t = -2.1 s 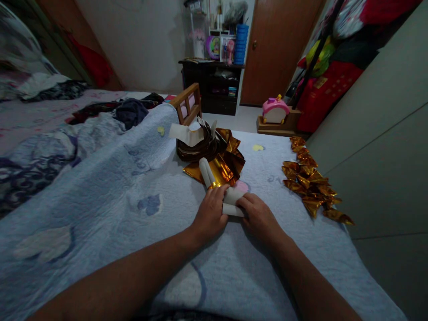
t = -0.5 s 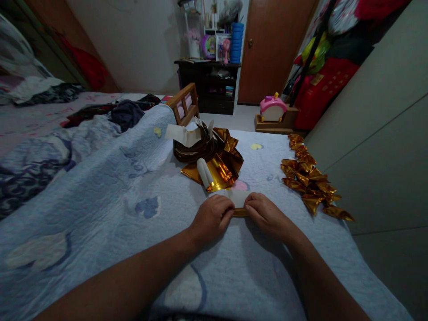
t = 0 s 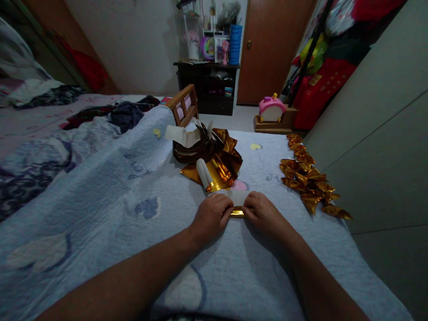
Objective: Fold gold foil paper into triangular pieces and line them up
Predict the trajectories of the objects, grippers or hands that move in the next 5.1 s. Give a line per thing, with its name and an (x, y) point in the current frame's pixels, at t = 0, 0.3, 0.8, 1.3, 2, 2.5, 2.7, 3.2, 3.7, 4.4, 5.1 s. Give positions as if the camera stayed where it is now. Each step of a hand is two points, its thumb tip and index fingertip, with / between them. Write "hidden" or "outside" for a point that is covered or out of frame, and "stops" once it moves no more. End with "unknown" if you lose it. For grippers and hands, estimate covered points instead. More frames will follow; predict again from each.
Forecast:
left hand: (232, 208)/(232, 212) (231, 208)/(235, 210) (237, 214)/(239, 214) (237, 214)/(239, 214) (238, 216)/(239, 215) (239, 215)/(240, 215) (239, 215)/(240, 215) (239, 215)/(240, 213) (239, 215)/(241, 213) (238, 216)/(242, 213) (233, 211)/(238, 202)
right hand: (244, 208)/(243, 214) (244, 208)/(244, 212) (249, 205)/(248, 205) (250, 203)/(253, 210) (254, 207)/(253, 212) (253, 205)/(252, 210) (252, 204)/(252, 210) (256, 202)/(253, 203) (256, 204)/(252, 206) (252, 207)/(252, 205) (252, 203)/(253, 203)

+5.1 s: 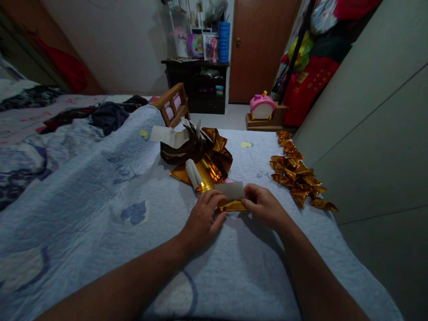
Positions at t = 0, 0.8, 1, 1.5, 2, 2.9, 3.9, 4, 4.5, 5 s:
left hand: (223, 210)/(228, 201) (222, 204)/(221, 201) (222, 203)/(220, 202) (219, 202)/(218, 202) (222, 204)/(221, 204) (222, 203)/(216, 189) (223, 201)/(225, 199) (222, 200)/(223, 197) stops
right hand: (242, 201)/(243, 201) (240, 199)/(241, 191) (239, 198)/(243, 179) (235, 205)/(238, 202) (235, 203)/(238, 200) (234, 201)/(228, 195) stops

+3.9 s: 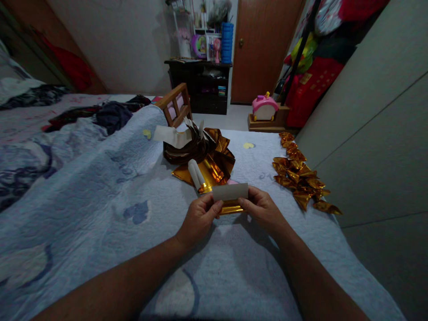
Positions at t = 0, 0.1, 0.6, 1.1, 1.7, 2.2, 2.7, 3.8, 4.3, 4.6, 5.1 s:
left hand: (226, 202)/(227, 200) (225, 202)/(226, 198) (225, 202)/(228, 196) (225, 202)/(227, 195) (224, 205)/(226, 203) (225, 204)/(226, 199) (223, 208)/(227, 206) (223, 209)/(227, 197) (222, 214)/(232, 209) (227, 218)/(232, 214) (225, 220)/(228, 220)
right hand: (236, 201)/(230, 191) (237, 200)/(230, 193) (237, 202)/(229, 192) (237, 202)/(230, 193) (240, 202)/(232, 198) (238, 202)/(231, 195) (240, 202)/(233, 199) (241, 201)/(239, 199) (239, 202)/(238, 192) stops

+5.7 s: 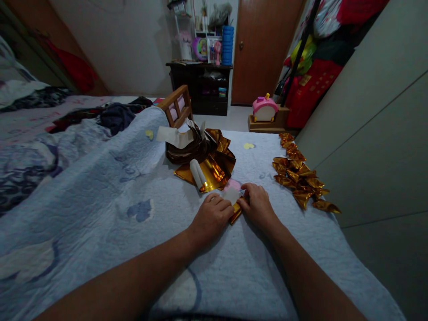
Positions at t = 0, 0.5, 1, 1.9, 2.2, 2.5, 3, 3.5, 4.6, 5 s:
left hand: (235, 213)/(233, 213) (237, 216)/(243, 208) (237, 216)/(242, 209) (238, 218)/(243, 212) (238, 218)/(243, 213) (237, 218)/(242, 214) (232, 229)/(237, 225) (229, 233)/(233, 228) (234, 221)/(237, 217) (228, 208)/(231, 212)
right hand: (241, 199)/(240, 191) (241, 198)/(240, 191) (241, 198)/(240, 188) (246, 197)/(242, 182) (250, 194)/(246, 179) (243, 204)/(238, 206) (238, 207)/(239, 207) (236, 214)/(239, 202) (244, 214)/(237, 207) (244, 203)/(240, 202)

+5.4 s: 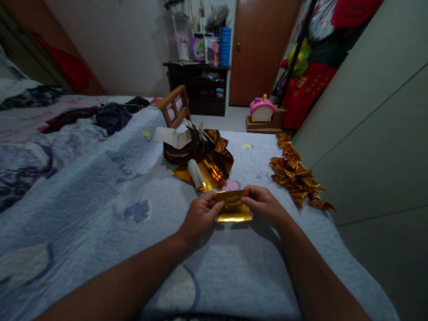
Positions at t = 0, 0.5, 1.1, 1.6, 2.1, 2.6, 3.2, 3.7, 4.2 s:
gold foil paper sheet with white back: (233, 206) (240, 189) (232, 201) stops
left hand: (226, 203)/(229, 200) (220, 198)/(219, 192) (227, 215)/(235, 208) (227, 216)/(236, 205) (231, 215)/(235, 208) (228, 210)/(232, 209) stops
right hand: (238, 200)/(239, 201) (250, 189)/(252, 190) (238, 210)/(234, 210) (237, 214)/(233, 212) (237, 213)/(234, 216) (235, 208)/(235, 215) (236, 208)/(237, 216) stops

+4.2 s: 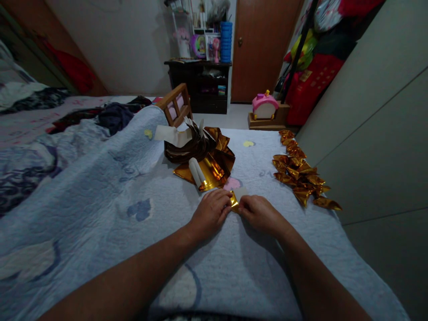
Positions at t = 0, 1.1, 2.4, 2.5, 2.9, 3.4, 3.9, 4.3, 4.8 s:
right hand: (239, 207)/(241, 214) (238, 205)/(241, 211) (238, 206)/(240, 212) (238, 206)/(240, 212) (238, 205)/(241, 211) (238, 206)/(240, 210) (238, 206)/(240, 209) (238, 206)/(240, 209) (236, 205)/(235, 202)

